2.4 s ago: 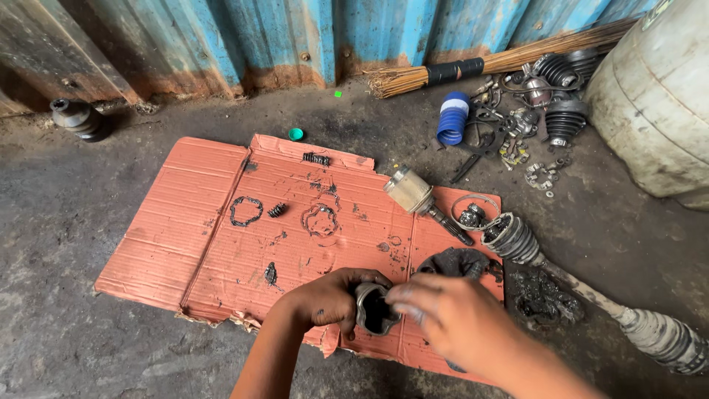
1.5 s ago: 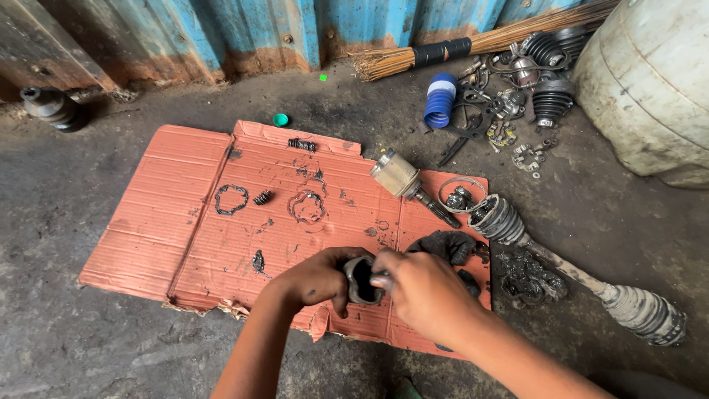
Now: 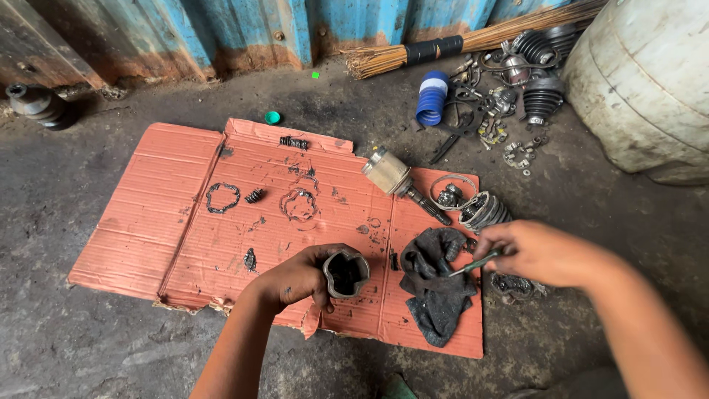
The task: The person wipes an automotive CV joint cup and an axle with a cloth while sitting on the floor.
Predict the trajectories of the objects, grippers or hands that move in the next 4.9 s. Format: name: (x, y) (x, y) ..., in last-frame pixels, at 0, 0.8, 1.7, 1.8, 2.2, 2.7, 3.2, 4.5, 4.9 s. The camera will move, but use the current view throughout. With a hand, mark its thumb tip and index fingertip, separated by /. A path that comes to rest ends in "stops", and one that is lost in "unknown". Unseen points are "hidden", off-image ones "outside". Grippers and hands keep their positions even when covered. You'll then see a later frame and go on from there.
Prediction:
steel CV joint cup: (346, 274) (344, 275) (343, 277) (340, 271) (351, 275) (343, 262) (340, 281) (389, 279) (367, 274)
dark grey cloth: (436, 284) (432, 282) (382, 259) (380, 257) (382, 264) (374, 257) (457, 217) (437, 261) (402, 267)
green-handled screwdriver: (476, 264) (499, 369) stops
left hand: (324, 306)/(358, 264) (321, 307)/(357, 265) (329, 308)/(358, 263) (329, 305)/(354, 258) (342, 301)/(367, 264) (337, 273)/(348, 240) (337, 272)/(311, 279) (371, 301)/(406, 260) (376, 288)/(390, 253)
right hand: (485, 270)/(478, 261) (458, 299)/(452, 288) (368, 308)/(378, 295) (374, 322)/(372, 299) (408, 328)/(385, 311) (392, 311)/(378, 305) (487, 207)/(484, 205) (458, 242)/(437, 228) (413, 338)/(393, 340)

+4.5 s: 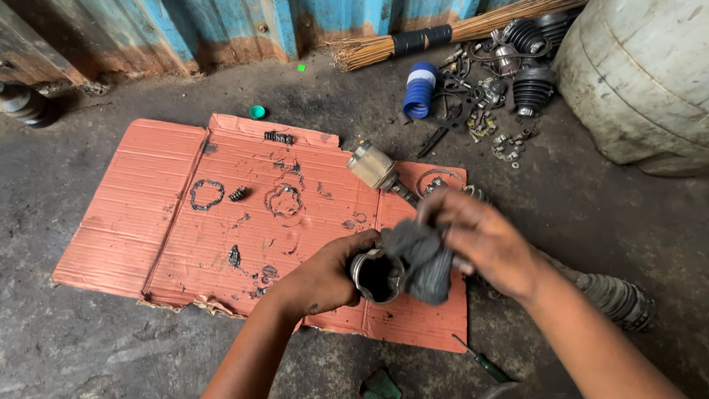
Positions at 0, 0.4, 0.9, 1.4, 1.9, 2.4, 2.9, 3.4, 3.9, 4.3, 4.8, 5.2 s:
steel CV joint cup: (377, 276) (356, 271) (363, 286) (375, 294) (371, 288) (366, 283) (362, 277) (363, 286) (394, 241) (347, 234) (357, 253) (368, 256)
dark grey cloth: (421, 258) (389, 264) (394, 268) (401, 272) (385, 270) (388, 262) (385, 255) (386, 251) (409, 211) (412, 232) (399, 234) (380, 248)
left hand: (359, 298)/(393, 257) (364, 285)/(378, 250) (358, 296)/(379, 263) (364, 305)/(380, 271) (369, 323)/(371, 277) (356, 306)/(362, 261) (357, 305)/(358, 254) (376, 310)/(362, 256) (363, 260)/(379, 215) (348, 252)/(343, 222) (357, 264)/(368, 235) (368, 268)/(375, 236)
right hand: (442, 239)/(421, 225) (399, 334)/(380, 336) (397, 340)/(383, 342) (386, 345)/(387, 358) (387, 299)/(371, 300) (392, 288)/(386, 300) (395, 288)/(391, 307) (396, 276)/(389, 298) (441, 233)/(447, 249) (469, 225)/(444, 208) (419, 236)/(408, 180) (384, 250)/(396, 200)

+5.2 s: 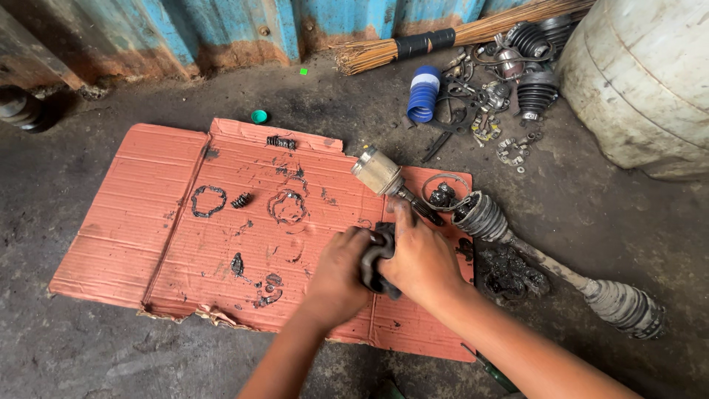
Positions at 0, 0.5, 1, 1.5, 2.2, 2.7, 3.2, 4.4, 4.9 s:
steel CV joint cup: (370, 264) (383, 269) (384, 272) (348, 244) (344, 248) (348, 249) (355, 264) (394, 263) (422, 273)
dark grey cloth: (382, 255) (388, 255) (401, 256) (460, 198) (531, 139) (522, 191) (396, 255) (418, 264) (425, 287)
left hand: (371, 276)/(377, 243) (374, 281)/(382, 240) (375, 282)/(378, 241) (342, 262)/(339, 224) (335, 261)/(338, 233) (340, 260)/(341, 229) (356, 277)/(359, 240) (386, 283)/(390, 242) (381, 269)/(398, 235)
right hand: (387, 257)/(398, 206) (390, 250)/(392, 234) (406, 265)/(395, 237) (562, 199)/(498, 156) (561, 187)/(555, 125) (586, 142)/(552, 137) (417, 305)/(403, 282) (432, 293)/(434, 283) (435, 299)/(413, 306)

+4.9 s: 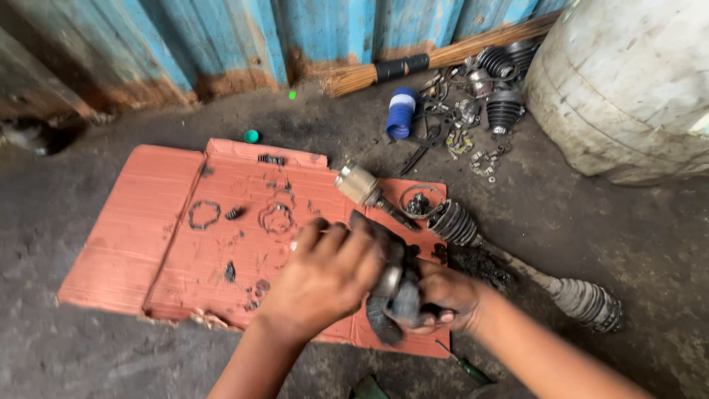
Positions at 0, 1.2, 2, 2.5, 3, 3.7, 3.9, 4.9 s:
steel CV joint cup: (388, 275) (337, 251) (343, 261) (350, 301) (346, 288) (342, 271) (345, 257) (344, 262)
dark grey cloth: (397, 290) (448, 224) (383, 275) (366, 305) (359, 294) (377, 311) (381, 296) (428, 250)
left hand: (353, 272)/(365, 241) (349, 282)/(351, 232) (346, 285)/(356, 244) (338, 312)/(341, 285) (334, 302)/(341, 280) (356, 274)/(368, 259) (356, 265)/(371, 248) (354, 284)/(355, 241)
right hand: (405, 301)/(386, 308) (470, 258)/(439, 229) (388, 299)/(380, 285) (379, 325)/(372, 315) (385, 320)/(372, 303) (386, 329)/(371, 325) (395, 307)/(369, 305) (442, 266)/(445, 258)

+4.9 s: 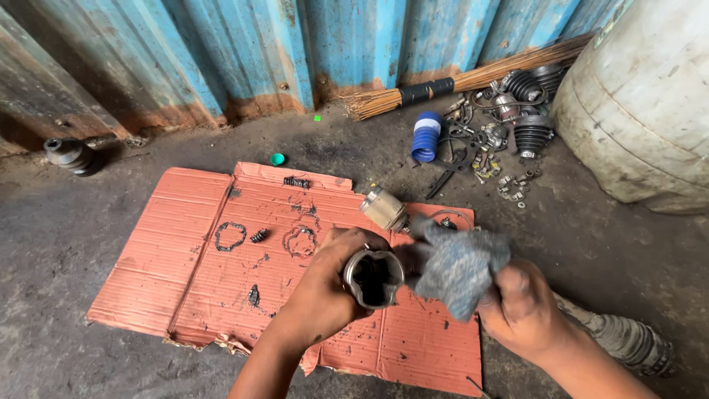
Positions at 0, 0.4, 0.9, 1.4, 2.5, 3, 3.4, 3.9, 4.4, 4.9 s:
steel CV joint cup: (373, 278) (397, 283) (406, 302) (378, 275) (400, 304) (377, 274) (387, 295) (393, 316) (295, 287) (255, 295)
dark grey cloth: (460, 266) (451, 297) (414, 332) (432, 266) (421, 337) (430, 295) (429, 290) (412, 307) (461, 244) (417, 348)
left hand: (384, 301)/(384, 257) (388, 296)/(397, 261) (376, 320)/(407, 218) (382, 301)/(372, 206) (388, 340)/(419, 242) (370, 299)/(365, 204) (384, 316)/(390, 230) (370, 329)/(381, 243) (310, 320)/(258, 241) (276, 318)/(206, 270)
right hand: (474, 283)/(478, 275) (462, 281)/(452, 242) (413, 305)/(407, 293) (462, 277)/(442, 244) (415, 299)/(414, 285) (443, 290)/(433, 258) (430, 293)/(430, 263) (426, 299)/(417, 285) (471, 257)/(461, 236) (448, 332)/(418, 317)

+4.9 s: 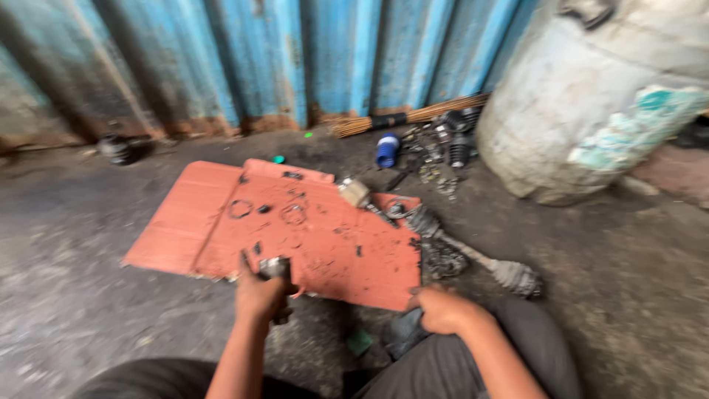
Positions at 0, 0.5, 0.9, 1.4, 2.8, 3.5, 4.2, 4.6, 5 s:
steel CV joint cup: (276, 272) (324, 305) (343, 334) (334, 331) (340, 337) (340, 350) (345, 337) (343, 338) (340, 334)
dark grey cloth: (404, 330) (460, 361) stops
green sandpaper piece: (359, 341) hidden hidden hidden hidden (378, 357) (364, 346) (364, 362) (304, 381)
red cardboard sheet: (279, 233) (279, 233) (279, 233) (279, 233) (294, 260) stops
left hand: (292, 288)/(238, 251) (340, 315)/(296, 272) (338, 353)/(324, 284) (337, 364)/(319, 286) (338, 362)/(317, 280) (343, 363)/(329, 294) (346, 371)/(318, 293) (347, 372)/(315, 291) (342, 358)/(317, 293)
right hand: (430, 315)/(406, 304) (364, 357)/(364, 347) (376, 383)/(370, 359) (389, 378)/(383, 366) (384, 360)/(391, 351) (402, 336)/(410, 321) (380, 325)/(379, 304) (377, 323)/(382, 314) (342, 358)/(339, 345)

